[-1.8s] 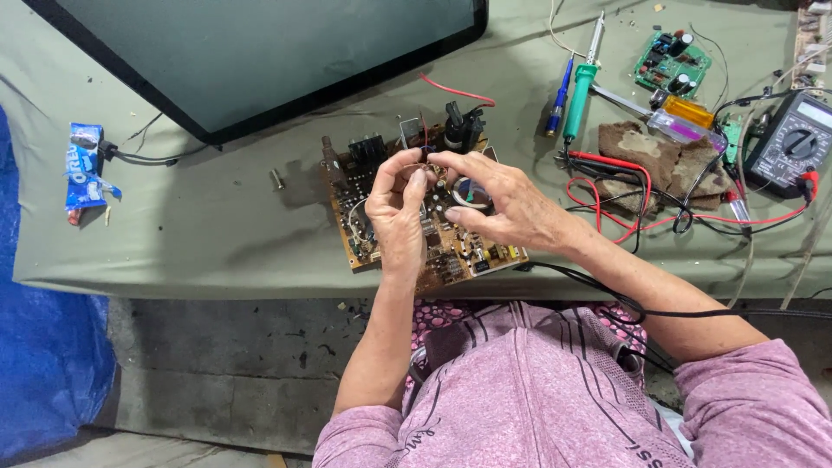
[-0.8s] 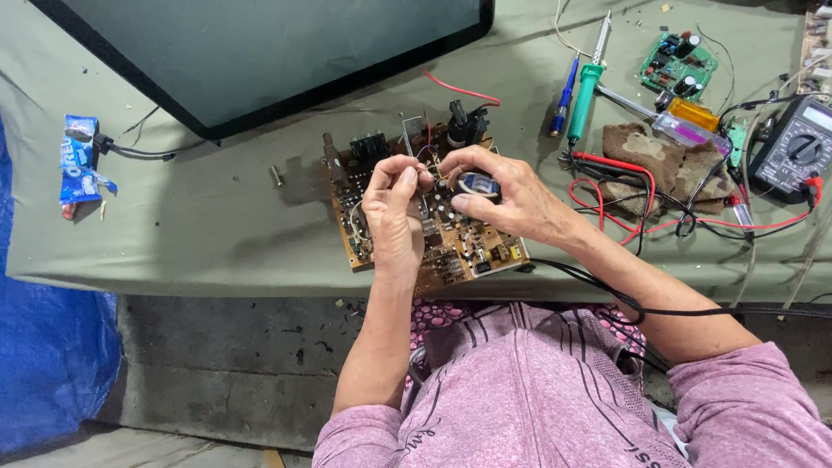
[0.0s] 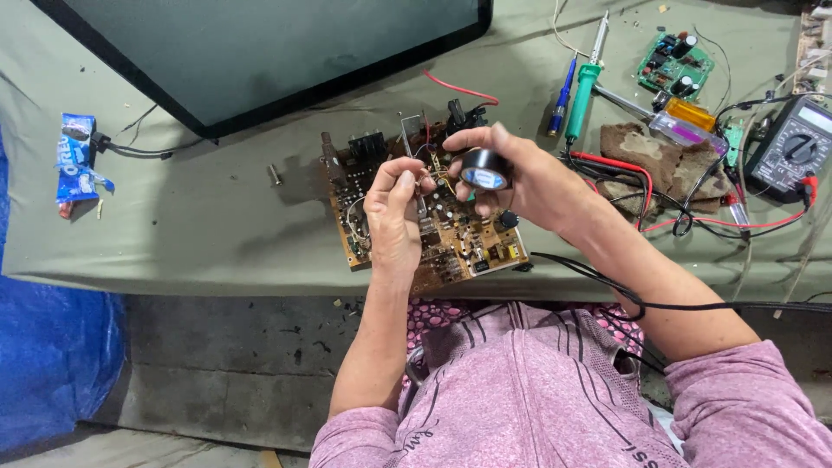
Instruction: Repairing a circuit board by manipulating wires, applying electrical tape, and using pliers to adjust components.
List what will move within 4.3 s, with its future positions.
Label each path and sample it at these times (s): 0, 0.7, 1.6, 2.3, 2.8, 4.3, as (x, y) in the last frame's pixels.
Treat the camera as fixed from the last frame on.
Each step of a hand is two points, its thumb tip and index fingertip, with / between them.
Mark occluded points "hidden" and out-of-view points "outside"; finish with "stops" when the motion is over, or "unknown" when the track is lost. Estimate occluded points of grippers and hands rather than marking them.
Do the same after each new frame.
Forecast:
black electrical tape roll: (485, 170) (475, 153) (479, 142) (497, 176) (482, 190) (493, 146)
left hand: (410, 173)/(417, 163) (423, 171)/(437, 168) (428, 162)/(436, 154) (446, 192)/(441, 159) (451, 191)/(444, 162) (448, 184)/(446, 172)
right hand: (493, 131)/(449, 142) (494, 134)/(453, 143) (485, 111)/(464, 113) (469, 180)/(456, 163) (464, 184)/(448, 173) (497, 138)/(475, 114)

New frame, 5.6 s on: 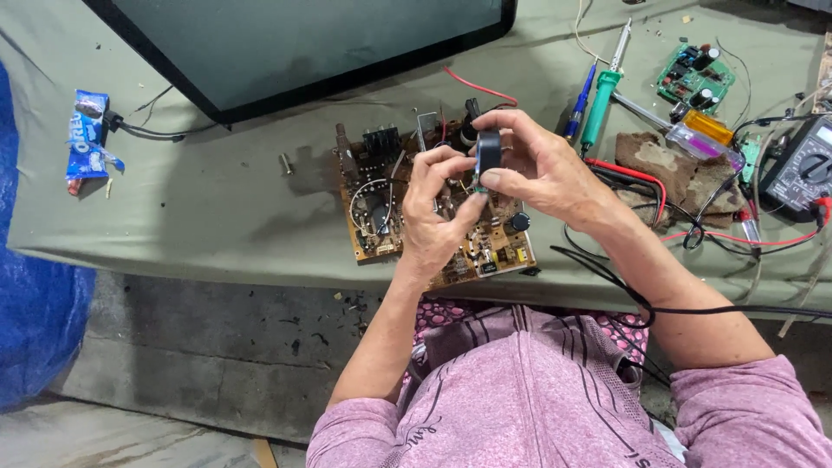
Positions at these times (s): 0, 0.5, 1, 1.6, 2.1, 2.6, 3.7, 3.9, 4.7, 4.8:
black electrical tape roll: (487, 153) (477, 165) (485, 165) (480, 169) (465, 157) (486, 150) (485, 155) (491, 161) (494, 170) (495, 169)
left hand: (484, 191)/(472, 161) (487, 191)/(483, 182) (484, 191)/(482, 173) (472, 182)/(476, 158) (458, 169)/(459, 146) (467, 176)/(474, 176) (488, 179)/(456, 146) (492, 182)/(458, 140) (486, 181)/(468, 160) (488, 180)/(468, 161)
right hand: (485, 176)/(479, 125) (498, 155)/(484, 117) (495, 162)/(485, 151) (490, 180)/(485, 145) (487, 170)/(486, 128) (503, 149)/(482, 133) (505, 152)/(481, 146) (503, 155)/(473, 157) (522, 163)/(496, 146) (519, 177)/(500, 152)

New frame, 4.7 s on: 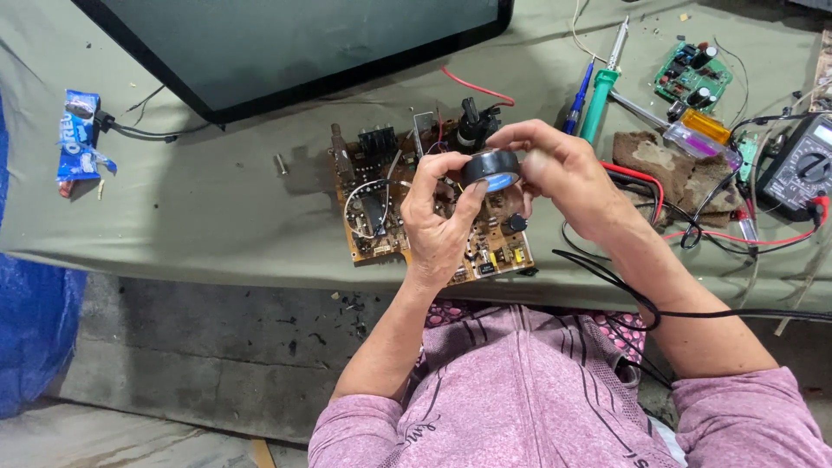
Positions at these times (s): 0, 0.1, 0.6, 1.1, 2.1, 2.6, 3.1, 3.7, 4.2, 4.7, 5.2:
black electrical tape roll: (491, 170) (493, 169) (492, 165) (497, 165) (501, 159) (503, 170) (489, 166) (497, 176) (498, 180) (503, 187) (505, 186)
left hand: (484, 181)/(465, 161) (486, 181)/(465, 161) (493, 185)/(480, 160) (454, 174)/(459, 157) (488, 175)/(481, 163) (495, 194)/(497, 161) (496, 186)/(495, 177) (511, 196)/(503, 190) (505, 197)/(496, 197) (513, 202)/(492, 203) (515, 202)/(497, 202)
right hand: (521, 163)/(494, 146) (517, 177)/(498, 152) (518, 167)/(497, 137) (519, 178)/(516, 150) (514, 182)/(516, 157) (534, 167)/(515, 151) (515, 161)/(509, 140) (514, 167)/(509, 151) (531, 162)/(518, 159) (536, 149)/(532, 156) (526, 162)/(531, 176)

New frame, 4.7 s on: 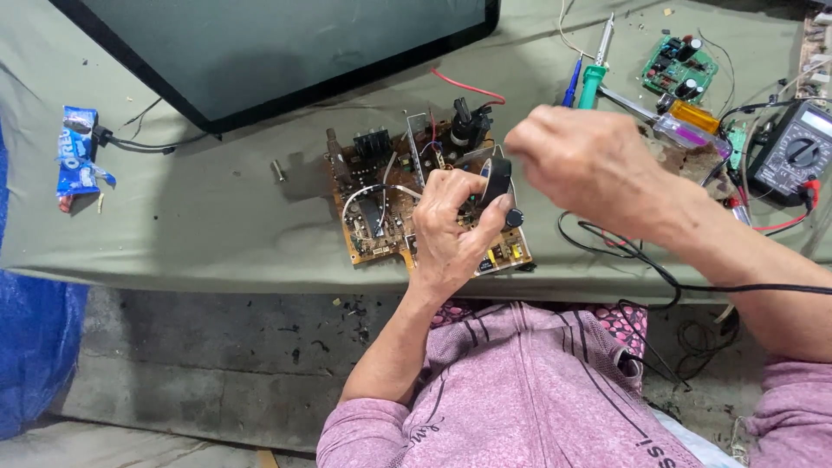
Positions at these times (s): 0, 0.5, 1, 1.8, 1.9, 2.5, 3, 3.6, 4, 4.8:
black electrical tape roll: (495, 182) (497, 181) (497, 181) (492, 179) (489, 178) (487, 167) (518, 191) (487, 222) (483, 224) (485, 217)
left hand: (505, 196)/(485, 198) (508, 196)/(490, 197) (505, 196)/(487, 196) (497, 203)/(491, 200) (492, 198)/(488, 197) (473, 188)/(477, 167) (446, 189)/(444, 139) (440, 189)/(444, 176) (428, 185)/(436, 175) (431, 179)/(435, 172)
right hand: (526, 144)/(522, 151) (517, 157)/(523, 170) (517, 153)/(519, 166) (513, 135)/(509, 143) (510, 131)/(505, 138) (502, 137)/(502, 131) (519, 154)/(512, 153) (476, 187)/(468, 195) (471, 189)/(453, 184) (476, 172)/(459, 192)

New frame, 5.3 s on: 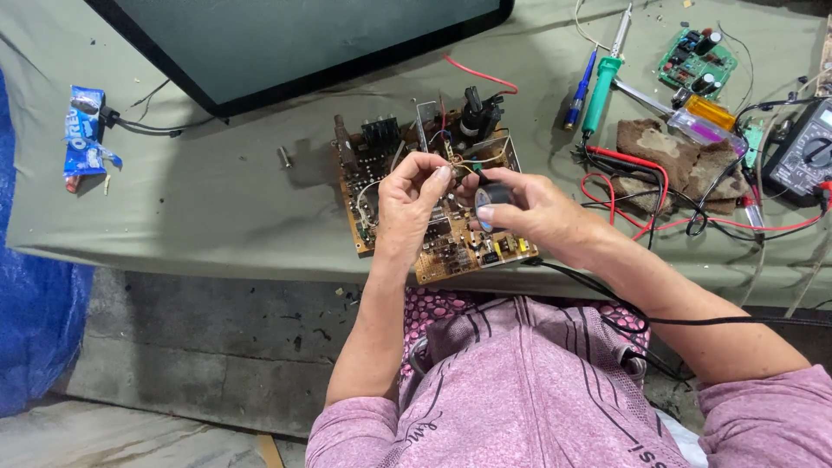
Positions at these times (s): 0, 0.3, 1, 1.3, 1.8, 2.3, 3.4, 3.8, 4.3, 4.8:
black electrical tape roll: (494, 204) (490, 205) (492, 200) (494, 199) (489, 212) (504, 219) (551, 126) (526, 119) (497, 138) (509, 136)
left hand: (449, 171)/(449, 166) (461, 184)/(454, 173) (477, 177)/(472, 173) (474, 174)/(469, 171) (472, 179)/(465, 172) (470, 217)/(472, 201) (458, 177)/(479, 175) (454, 169)/(478, 158) (455, 165)/(478, 154) (460, 161)/(469, 174)
right hand: (478, 220)/(463, 189) (470, 233)/(476, 170) (476, 227)/(484, 169) (476, 226)/(487, 166) (482, 231)/(478, 195) (497, 235)/(489, 201) (543, 166)/(536, 97) (525, 166)/(511, 90) (499, 160)/(479, 106) (510, 177)/(492, 105)

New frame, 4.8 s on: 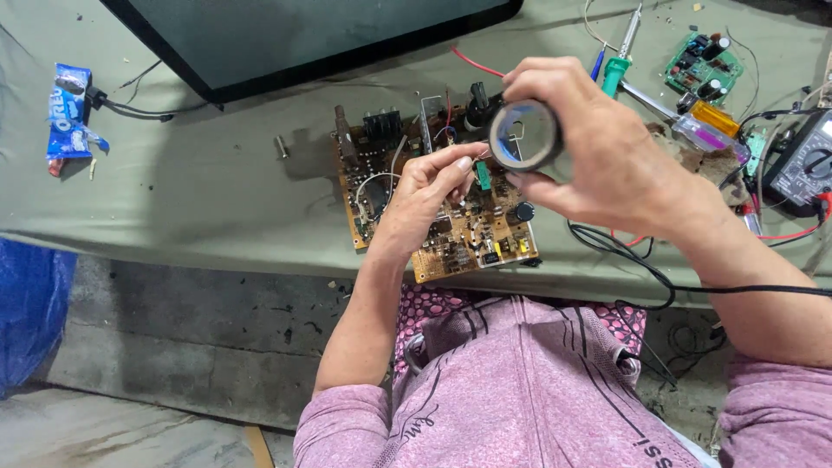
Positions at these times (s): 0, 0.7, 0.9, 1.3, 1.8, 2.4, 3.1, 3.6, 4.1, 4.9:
black electrical tape roll: (525, 135) (574, 124) (567, 153) (507, 179) (509, 172) (511, 163) hidden hidden hidden hidden
thin white cable: (367, 179) (367, 182) (369, 183) (366, 184) (366, 186) (362, 182) (349, 190) (344, 203) stops
left hand: (469, 159)/(478, 173) (469, 160)/(491, 149) (469, 161)/(488, 153) (468, 162)/(484, 161) (459, 163)/(472, 150) (476, 172)/(479, 164) (471, 167)/(475, 157) (462, 174)/(465, 174) (465, 188)/(465, 187) (466, 192)/(464, 196)
right hand: (524, 178)/(510, 103) (572, 160)/(548, 89) (579, 133)/(536, 135) (505, 174)/(473, 146) (491, 172)/(474, 154) (496, 160)/(482, 130) (486, 163)/(485, 162) (485, 170)/(483, 167) (487, 178)/(479, 176) (491, 166)/(482, 162)

